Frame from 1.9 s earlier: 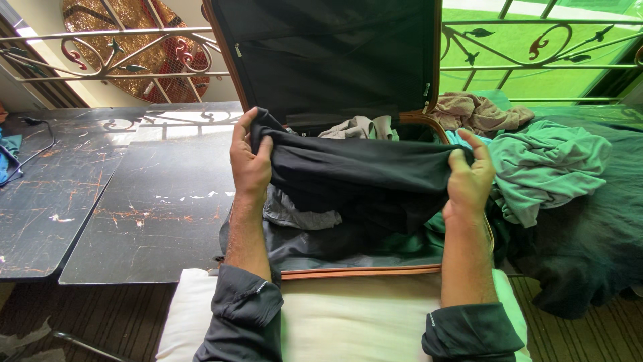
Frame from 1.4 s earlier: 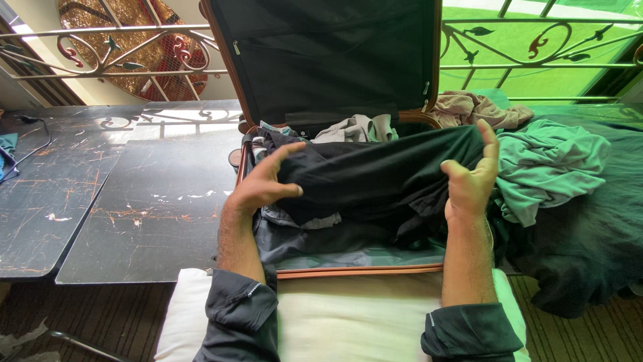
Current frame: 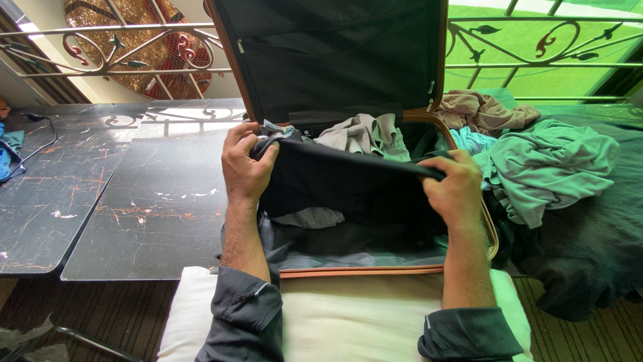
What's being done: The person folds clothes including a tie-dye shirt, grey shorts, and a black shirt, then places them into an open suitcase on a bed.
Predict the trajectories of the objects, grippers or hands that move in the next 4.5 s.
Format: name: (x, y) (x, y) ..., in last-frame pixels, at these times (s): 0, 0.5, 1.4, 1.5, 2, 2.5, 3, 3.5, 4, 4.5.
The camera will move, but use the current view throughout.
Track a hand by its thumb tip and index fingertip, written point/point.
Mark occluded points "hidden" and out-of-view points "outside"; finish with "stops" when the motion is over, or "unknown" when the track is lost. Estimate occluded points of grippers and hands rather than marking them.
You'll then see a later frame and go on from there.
black shirt: (352, 193) (358, 204) (367, 187) (366, 177) (366, 184) (365, 185) (339, 170) (348, 176) (368, 175) (380, 184)
left hand: (275, 144)/(268, 149) (247, 152)/(266, 156) (249, 133)/(275, 132) (250, 132)/(273, 127) (334, 158)/(341, 145) (344, 169)/(355, 147) (336, 155)/(330, 128) (324, 157)/(321, 127) (324, 151)/(293, 122) (347, 196)/(351, 151)
right hand: (426, 177)/(422, 161) (460, 179)/(468, 172) (487, 153)/(466, 153) (479, 153)/(460, 149) (413, 150)/(411, 144) (398, 155)/(390, 145) (372, 165)/(360, 153) (388, 163)/(384, 155) (406, 163)/(443, 122) (390, 169)/(403, 129)

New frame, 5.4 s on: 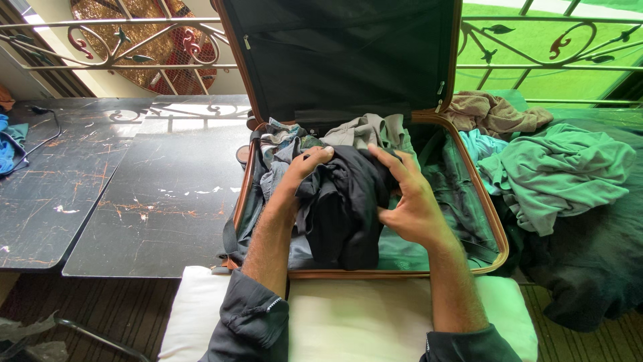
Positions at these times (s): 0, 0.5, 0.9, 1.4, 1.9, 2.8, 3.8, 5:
black shirt: (349, 201) (384, 193) (379, 186) (363, 188) (398, 175) (363, 181) (363, 202) (363, 167)
left hand: (327, 150)/(337, 158) (365, 219)/(361, 133) (364, 201)/(364, 174) (355, 178)/(352, 180) (361, 196)/(355, 132) (330, 145)/(340, 171) (367, 193)/(368, 134) (340, 154)/(348, 169)
right hand: (380, 211)/(368, 146) (398, 178)/(405, 161) (394, 168)/(403, 151) (368, 206)/(367, 161) (416, 175)/(422, 151) (373, 188)/(380, 156) (369, 188)/(375, 177) (395, 166)/(401, 167)

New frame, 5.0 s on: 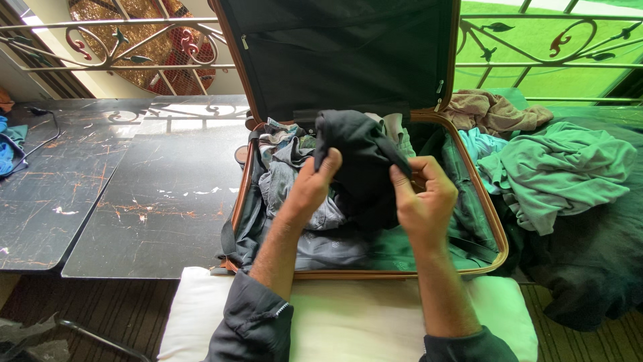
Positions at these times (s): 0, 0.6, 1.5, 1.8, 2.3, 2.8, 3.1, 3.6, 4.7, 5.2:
black shirt: (362, 166) (386, 181) (331, 200) (336, 201) (381, 192) (365, 187) (363, 190) (363, 193) (362, 187) (366, 196)
left hand: (338, 154)/(346, 168) (308, 153)/(296, 129) (284, 140)/(300, 164) (312, 171)/(317, 179) (304, 157)/(305, 159) (265, 143)/(268, 125) (306, 169)/(301, 157) (323, 177)/(310, 158) (277, 147)/(270, 134) (280, 164)/(267, 162)
right hand: (393, 165)/(399, 166) (508, 153)/(483, 143) (369, 199)/(380, 156) (369, 190)/(365, 182) (493, 148)/(472, 134) (450, 167)/(459, 140) (428, 182)/(478, 129) (419, 188)/(431, 139) (430, 200)/(441, 146) (473, 167)/(482, 163)

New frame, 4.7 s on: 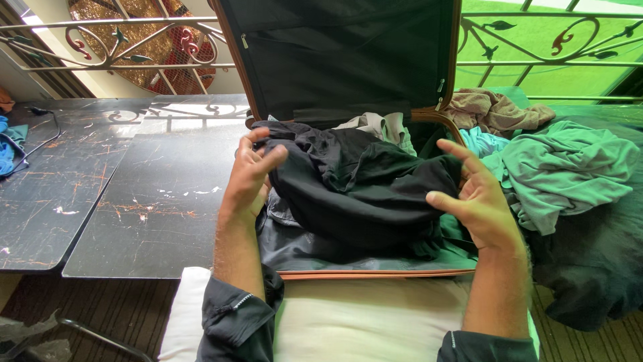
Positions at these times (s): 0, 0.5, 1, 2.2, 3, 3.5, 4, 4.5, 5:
black shirt: (362, 188) (366, 196) (379, 197) (374, 182) (363, 190) (376, 191) (400, 191) (374, 204) (390, 186)
left hand: (277, 148)/(269, 134) (279, 165)/(266, 163) (229, 142)/(251, 157) (263, 127)/(280, 108) (357, 157)/(346, 108) (349, 146)/(328, 114) (393, 220)/(387, 150) (367, 196)/(362, 183) (382, 202)/(360, 127)
right hand: (431, 200)/(441, 146) (473, 167)/(482, 164) (512, 184)/(513, 178) (480, 158)/(469, 139) (396, 171)/(414, 129) (403, 166)/(413, 145) (418, 160)/(437, 135) (379, 238)/(385, 146) (400, 178)/(426, 144)

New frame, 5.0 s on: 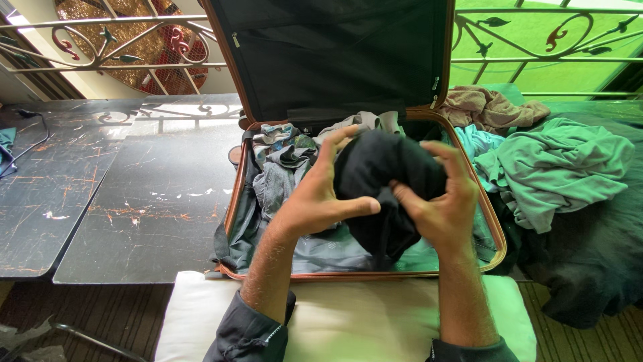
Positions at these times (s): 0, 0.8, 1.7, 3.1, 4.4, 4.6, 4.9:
black shirt: (387, 191) (388, 169) (420, 159) (437, 145) stops
light grey garment: (556, 165) (556, 165) (556, 165) (556, 165) (567, 162) (552, 156) (496, 133)
left hand: (378, 208)/(355, 129) (384, 171)/(376, 145) (410, 170)/(403, 144) (516, 167)/(536, 134) (550, 186)/(563, 159) (552, 167)/(554, 147) (519, 154)/(538, 120)
right hand: (397, 181)/(424, 147) (419, 164)/(414, 160) (404, 173)/(429, 140) (535, 165)/(550, 138) (579, 198)/(601, 182) (561, 195)/outside (515, 174)/(572, 131)

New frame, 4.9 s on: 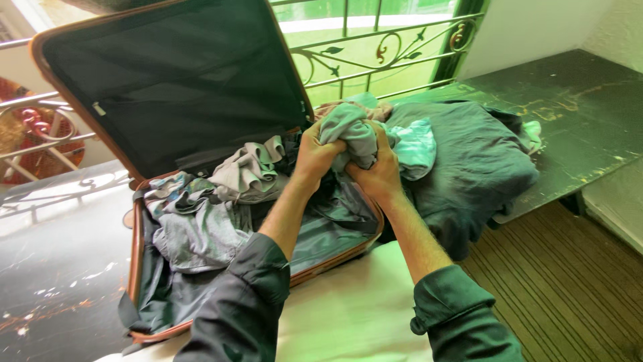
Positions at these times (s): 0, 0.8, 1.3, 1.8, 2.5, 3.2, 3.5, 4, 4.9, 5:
light grey garment: (349, 134) (246, 189) (249, 200) (251, 213) (240, 226) (253, 217) (259, 213) (260, 209) (266, 203) (260, 198)
left hand: (345, 146)/(349, 119) (218, 221)/(199, 170) (220, 204)/(217, 197) (215, 208)/(221, 204) (188, 198)/(207, 192) (199, 190)/(205, 198) (192, 188)/(189, 201) (240, 205)/(240, 194) (170, 195)/(186, 192) (149, 197)/(163, 181)
right hand: (347, 161)/(364, 121) (240, 198)/(232, 174) (250, 186)/(252, 171) (237, 218)/(234, 174) (275, 168)/(278, 175) (258, 180)/(259, 184) (277, 169)/(279, 178) (256, 192)/(251, 156) (295, 177)/(310, 126) (300, 176)/(317, 126)

